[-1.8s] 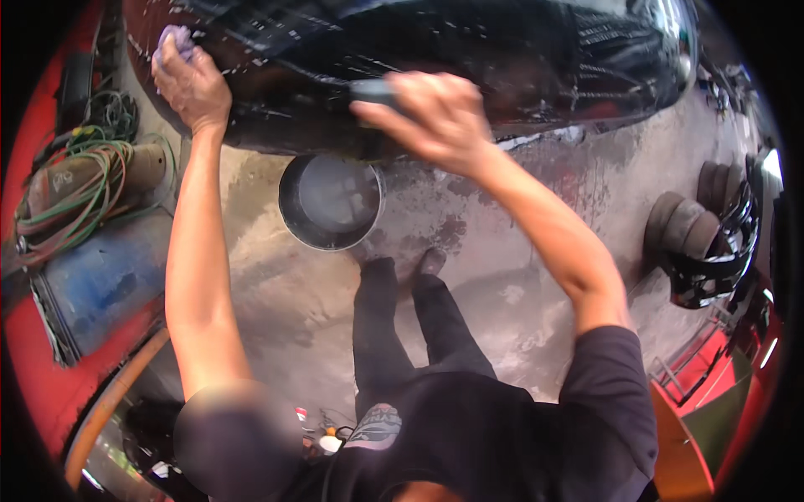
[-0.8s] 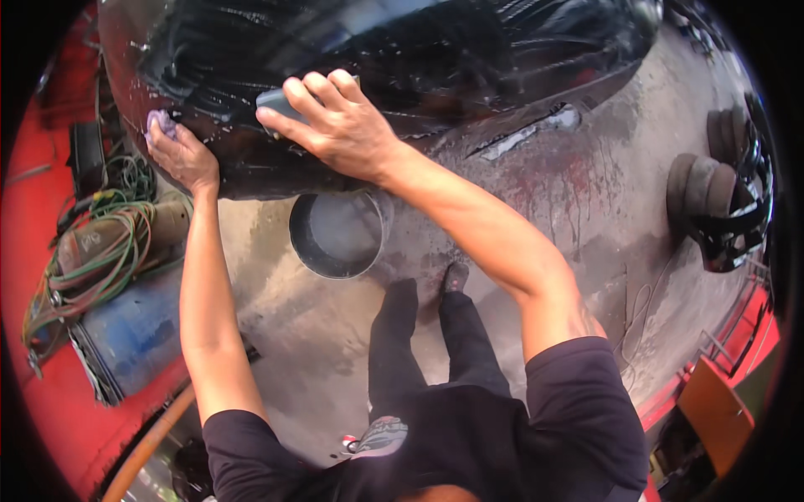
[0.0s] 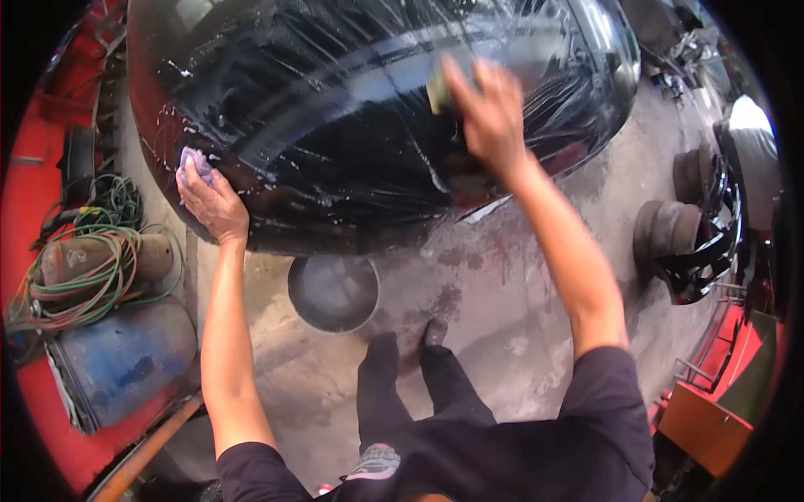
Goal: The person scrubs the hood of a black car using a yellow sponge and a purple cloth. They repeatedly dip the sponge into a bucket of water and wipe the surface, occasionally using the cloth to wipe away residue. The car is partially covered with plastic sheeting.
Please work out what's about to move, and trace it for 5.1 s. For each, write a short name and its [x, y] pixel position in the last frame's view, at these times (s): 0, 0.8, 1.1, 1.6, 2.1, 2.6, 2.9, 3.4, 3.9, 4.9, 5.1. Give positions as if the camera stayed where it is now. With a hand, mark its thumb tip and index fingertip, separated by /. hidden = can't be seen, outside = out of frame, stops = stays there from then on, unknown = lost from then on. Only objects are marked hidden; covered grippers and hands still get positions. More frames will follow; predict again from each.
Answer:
purple cloth: [195, 164] [193, 172] [203, 162] [207, 159] [209, 156] [205, 162] [195, 173] [193, 175] [193, 172] [199, 170] [205, 163]
grey and yellow sponge block: [445, 90] [486, 108] outside outside outside outside [483, 109] [509, 108] [494, 107] [414, 112] [420, 118]
right hand: [466, 107]/[446, 70] [490, 112]/[483, 76] outside outside outside outside [497, 111]/[478, 78] [520, 111]/[509, 79] [507, 112]/[491, 78] [435, 110]/[400, 82] [382, 8]/outside

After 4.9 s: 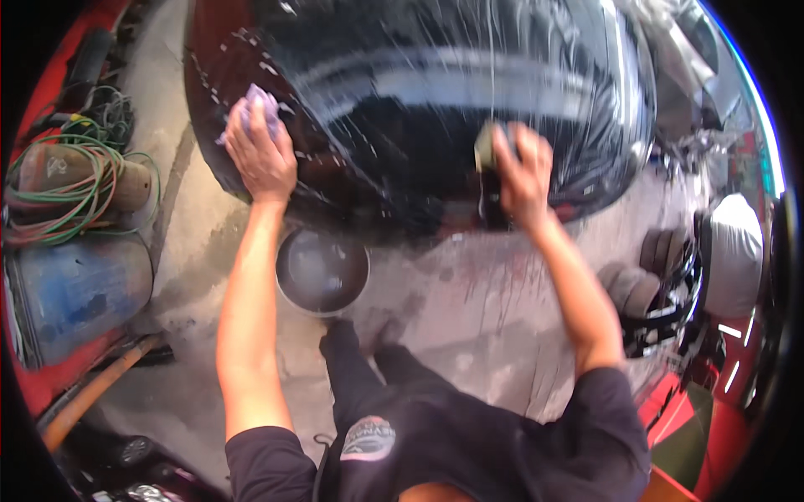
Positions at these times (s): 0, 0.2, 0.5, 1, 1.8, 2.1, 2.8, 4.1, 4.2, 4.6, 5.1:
purple cloth: [258, 110] [267, 106] [259, 107] [259, 107] [247, 108] [258, 103] [252, 108] [330, 41] [334, 39] stops
grey and yellow sponge block: [491, 146] [493, 153] [496, 163] [474, 163] [453, 191] [488, 163] [555, 111] [554, 175] [449, 189] [539, 191] [500, 205]
left hand: [281, 121]/[259, 98] [287, 118]/[266, 94] [282, 119]/[259, 95] [281, 118]/[256, 94] [273, 118]/[248, 95] [280, 117]/[256, 92] [275, 119]/[250, 95] [333, 69]/[350, 35] [330, 66]/[347, 32] [335, 67]/[351, 32] [340, 67]/[358, 35]
right hand: [505, 150]/[494, 119] [498, 44]/[493, 14] [495, 170]/[495, 142] [479, 178]/[474, 148] [457, 200]/[450, 177] [498, 106]/[507, 68] [550, 125]/[570, 102] [536, 177]/[568, 184] [445, 192]/[488, 183] [515, 187]/[537, 195] [483, 203]/[514, 215]

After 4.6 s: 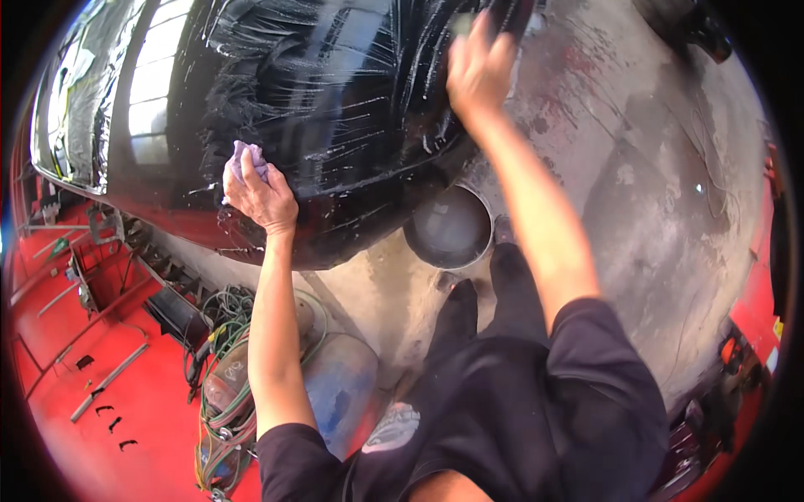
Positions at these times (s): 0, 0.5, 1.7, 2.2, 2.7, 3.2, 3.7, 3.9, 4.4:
grey and yellow sponge block: [466, 26] [460, 74] [481, 73] [509, 51] [467, 93] [456, 125] [446, 144] [516, 26] [526, 7]
right hand: [450, 49]/[470, 29] [449, 89]/[477, 65] [465, 92]/[491, 66] [491, 65]/[522, 50] [459, 110]/[486, 87] [449, 129]/[477, 104] [438, 145]/[466, 116] [497, 46]/[523, 28] [513, 26]/[535, 11]

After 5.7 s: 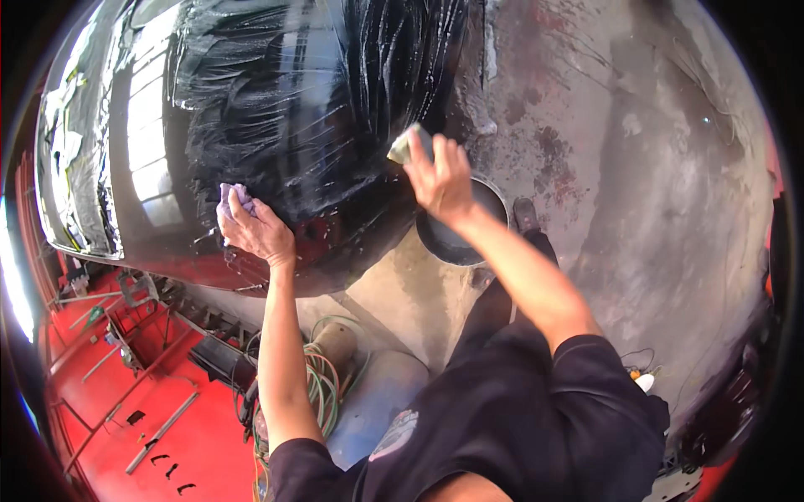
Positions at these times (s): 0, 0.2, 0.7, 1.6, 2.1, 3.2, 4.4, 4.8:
grey and yellow sponge block: [410, 146] [419, 87] outside outside outside [435, 5] outside [450, 16]
right hand: [407, 168]/[411, 130] [439, 7]/outside outside outside outside [432, 19]/outside outside [454, 29]/outside

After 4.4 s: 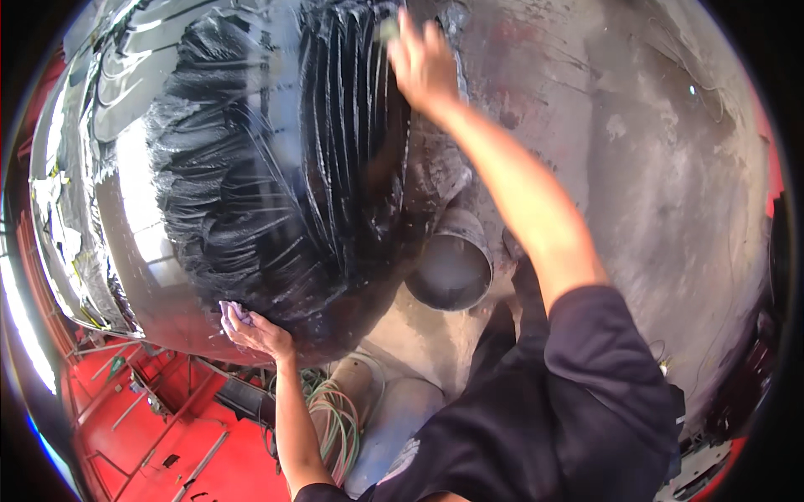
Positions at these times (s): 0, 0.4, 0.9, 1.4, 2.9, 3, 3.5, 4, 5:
grey and yellow sponge block: [392, 30] [382, 109] [395, 106] hidden [328, 41] [317, 117] [304, 116] [335, 79] [328, 70]
right hand: [387, 58]/[399, 26] [388, 123]/[396, 83] [384, 135]/[397, 99] [389, 127]/[406, 94] [323, 66]/[329, 31] [325, 139]/[324, 99] [317, 129]/[311, 90] [337, 97]/[341, 56] [334, 85]/[335, 49]

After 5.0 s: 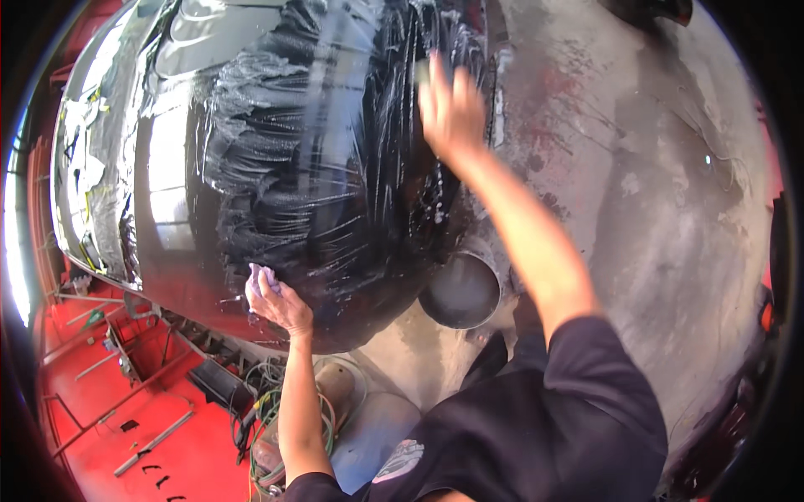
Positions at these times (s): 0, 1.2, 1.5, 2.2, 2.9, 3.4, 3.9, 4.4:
purple cloth: [263, 279] [259, 281] [258, 281] [293, 263] [432, 253] [330, 286] [255, 310] [248, 312]
grey and yellow sponge block: [425, 73] [460, 110] [468, 115] [489, 216] [471, 239] [500, 91] [473, 143] [439, 205]
yellow sandpaper sheet: hidden hidden hidden [486, 220] [448, 252] [315, 275] [276, 297] [269, 303]
left hand: [282, 283]/[260, 269] [277, 282]/[256, 269] [278, 286]/[258, 273] [314, 272]/[311, 252] [456, 256]/[445, 247] [297, 293]/[295, 280] [270, 299]/[255, 296] [261, 304]/[246, 300]
right hand: [427, 87]/[435, 57] [461, 124]/[474, 90] [460, 124]/[477, 92] [487, 206]/[475, 188] [476, 265]/[463, 218] [498, 101]/[496, 83] [461, 42]/[460, 22] [456, 205]/[446, 187]

